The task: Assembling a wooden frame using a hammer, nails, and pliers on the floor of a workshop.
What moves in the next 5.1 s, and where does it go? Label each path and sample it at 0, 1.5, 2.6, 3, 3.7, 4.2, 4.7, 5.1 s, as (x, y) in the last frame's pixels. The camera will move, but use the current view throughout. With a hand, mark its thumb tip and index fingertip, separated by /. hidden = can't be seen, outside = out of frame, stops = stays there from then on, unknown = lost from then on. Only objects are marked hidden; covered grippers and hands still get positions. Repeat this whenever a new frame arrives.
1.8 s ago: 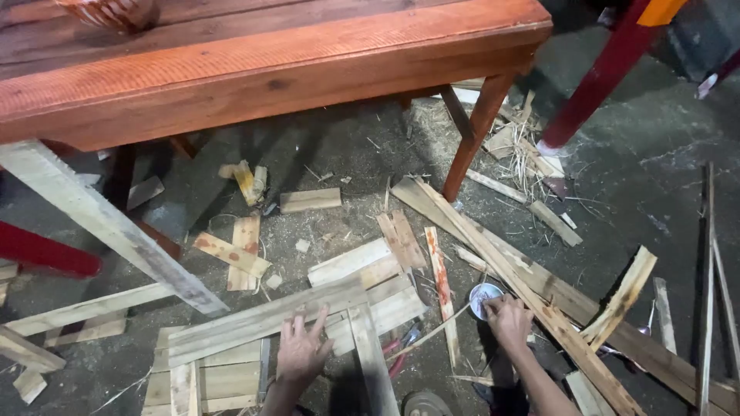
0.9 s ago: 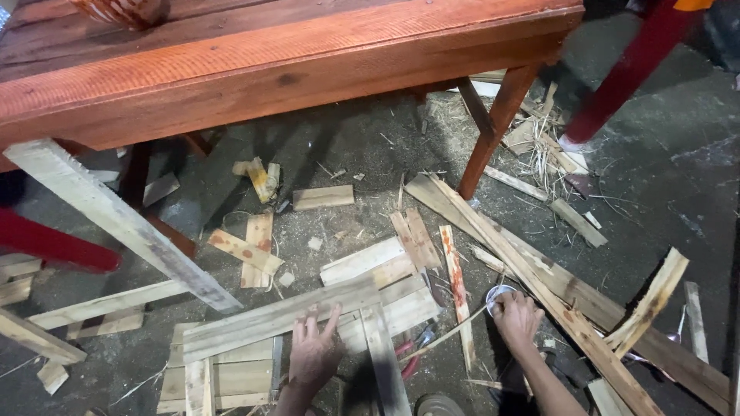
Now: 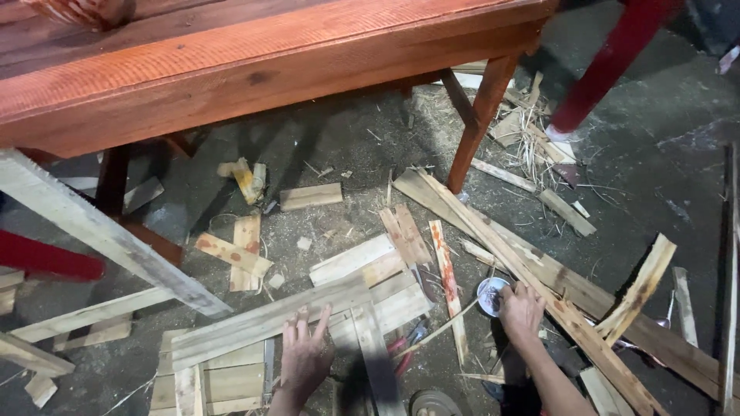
left hand: (337, 343)/(327, 306) (326, 350)/(327, 304) (324, 350)/(326, 304) (343, 343)/(327, 305) (324, 351)/(326, 306) (332, 346)/(326, 306) (333, 346)/(326, 309) (328, 351)/(325, 308)
right hand: (502, 304)/(502, 293) (484, 299)/(493, 296) (501, 299)/(503, 288) (508, 306)/(498, 295) (495, 297)/(497, 299) (508, 311)/(501, 294) (501, 298)/(503, 292) (499, 300)/(496, 296)

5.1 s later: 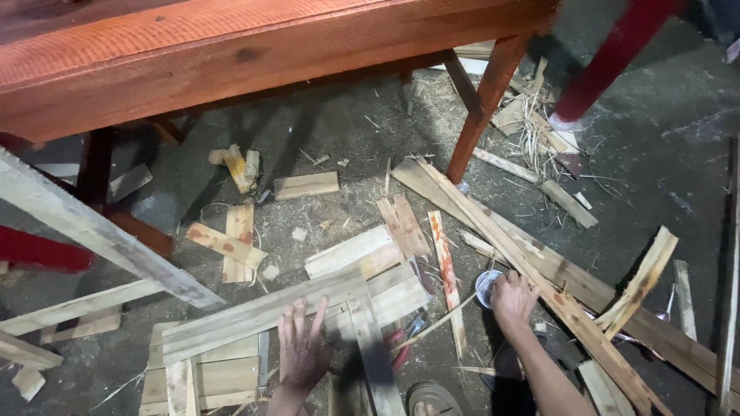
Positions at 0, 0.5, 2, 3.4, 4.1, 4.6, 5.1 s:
small metal nail: hidden hidden (495, 290) (348, 284) (352, 284) (349, 287) (352, 291)
left hand: (324, 345)/(322, 303) (326, 347)/(322, 301) (332, 341)/(323, 299) (333, 298)/(347, 284) (356, 287)/(353, 288) stops
right hand: (499, 294)/(496, 289) (488, 293)/(489, 285) (493, 290)/(494, 286) (352, 287)/(350, 285) (354, 286)/(352, 286) (402, 293)/(399, 276) (575, 383)/(584, 380)

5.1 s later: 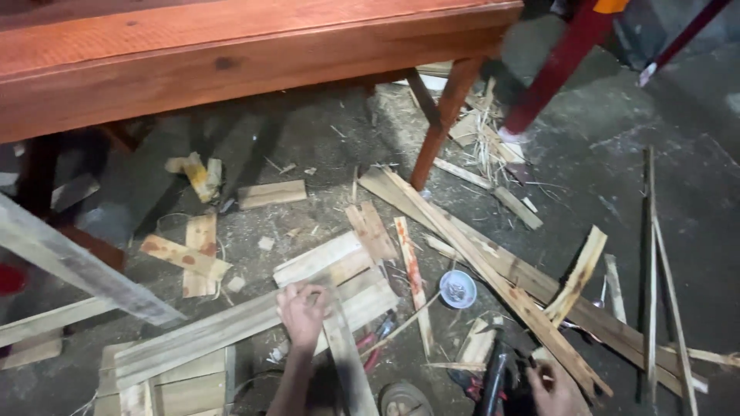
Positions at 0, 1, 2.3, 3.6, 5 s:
claw hammer: (496, 370) (470, 341) (276, 304) (301, 289) (302, 289)
left hand: (326, 291)/(326, 294) (328, 293)/(327, 296) (323, 299)/(324, 296) (330, 291)/(328, 288) (326, 305)/(311, 271)
right hand: (530, 369)/(537, 365) (481, 347)/(483, 337) (349, 304)/(350, 277) (361, 299)/(362, 284) (372, 295)/(378, 282)

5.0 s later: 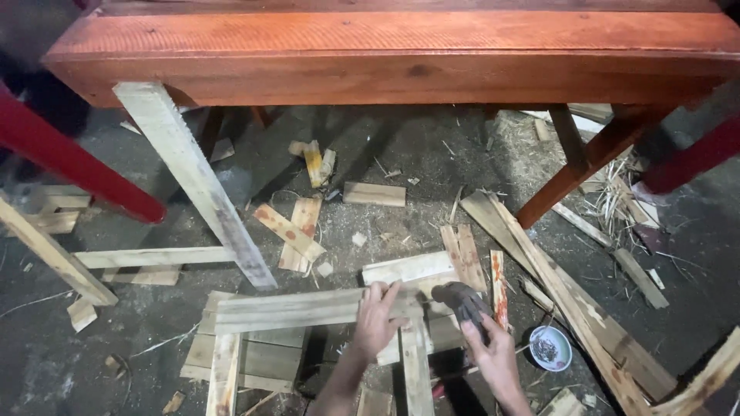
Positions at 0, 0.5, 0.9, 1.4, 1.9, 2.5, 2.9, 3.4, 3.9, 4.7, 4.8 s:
claw hammer: (469, 312) (472, 320) (470, 331) (463, 333) (460, 328) (449, 321) (447, 313) (427, 313) (502, 316) (461, 329) (452, 324)
left hand: (408, 318)/(402, 280) (406, 318)/(399, 285) (410, 326)/(401, 276) (386, 322)/(401, 282) (405, 323)/(400, 283) (393, 318)/(401, 282) (398, 319)/(404, 286) (402, 321)/(403, 286) (411, 317)/(420, 303) (403, 315)/(416, 311) (401, 315)/(417, 307)
right hand: (464, 324)/(468, 312) (467, 332)/(463, 330) (469, 344)/(466, 348) (463, 346)/(464, 335) (459, 342)/(455, 341) (450, 333)/(457, 318) (449, 331)/(455, 313) (433, 329)/(434, 315) (500, 329)/(497, 320) (458, 341)/(457, 355) (450, 336)/(445, 336)

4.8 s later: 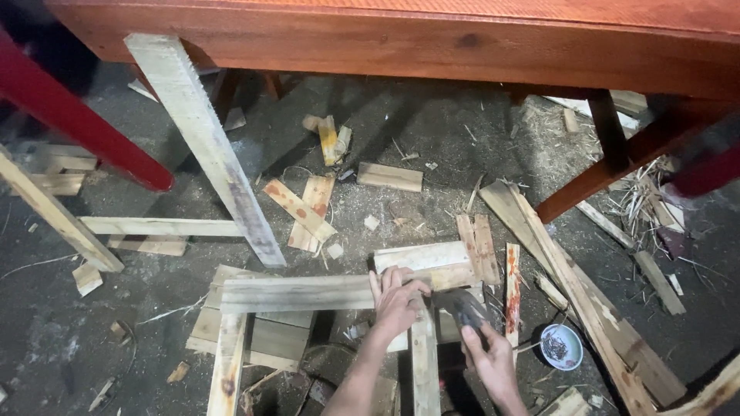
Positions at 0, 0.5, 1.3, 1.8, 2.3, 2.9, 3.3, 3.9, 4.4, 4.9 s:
claw hammer: (468, 318) (457, 308) (488, 320) (483, 321) (490, 327) (484, 328) (476, 318) (450, 307) (478, 308) (515, 315)
left hand: (415, 304)/(433, 298) (408, 309)/(424, 283) (418, 307)/(432, 304) (419, 311)/(428, 308) (437, 293)/(415, 274) (434, 288)/(420, 275) (414, 312)/(411, 260) (409, 307)/(417, 273) (408, 308)/(413, 273) (423, 312)/(414, 271)
right hand: (465, 330)/(459, 329) (462, 324)/(464, 306) (488, 332)/(479, 331) (481, 332)/(477, 342) (490, 341)/(485, 353) (485, 344)/(482, 338) (475, 334)/(468, 324) (452, 319)/(450, 301) (475, 325)/(474, 309) (511, 328)/(503, 343)

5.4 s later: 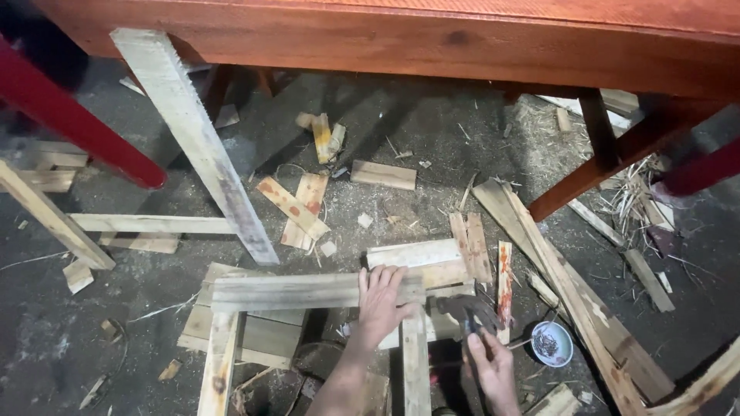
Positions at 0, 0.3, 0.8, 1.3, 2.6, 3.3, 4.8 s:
claw hammer: (473, 324) (457, 306) (470, 307) (503, 327) outside outside hidden
red-handled pliers: (435, 370) (435, 370) (435, 370) (435, 370) hidden (453, 388) outside
wide pale wooden plank: (318, 291) (315, 293) (315, 293) (316, 292) (317, 295) (316, 294) outside
wooden frame with two narrow legs: (415, 362) (415, 362) (415, 362) (415, 362) (415, 362) (414, 360) outside
left hand: (422, 307)/(406, 269) (408, 305)/(409, 272) (404, 309)/(407, 274) (426, 293)/(406, 275) (423, 290)/(408, 275) (420, 278)/(403, 281) (387, 411)/(388, 415)
right hand: (472, 338)/(464, 347) (461, 326)/(466, 307) (467, 323)/(462, 322) (502, 343)/(499, 330) (423, 367)/(438, 340) (465, 402)/(455, 375) outside

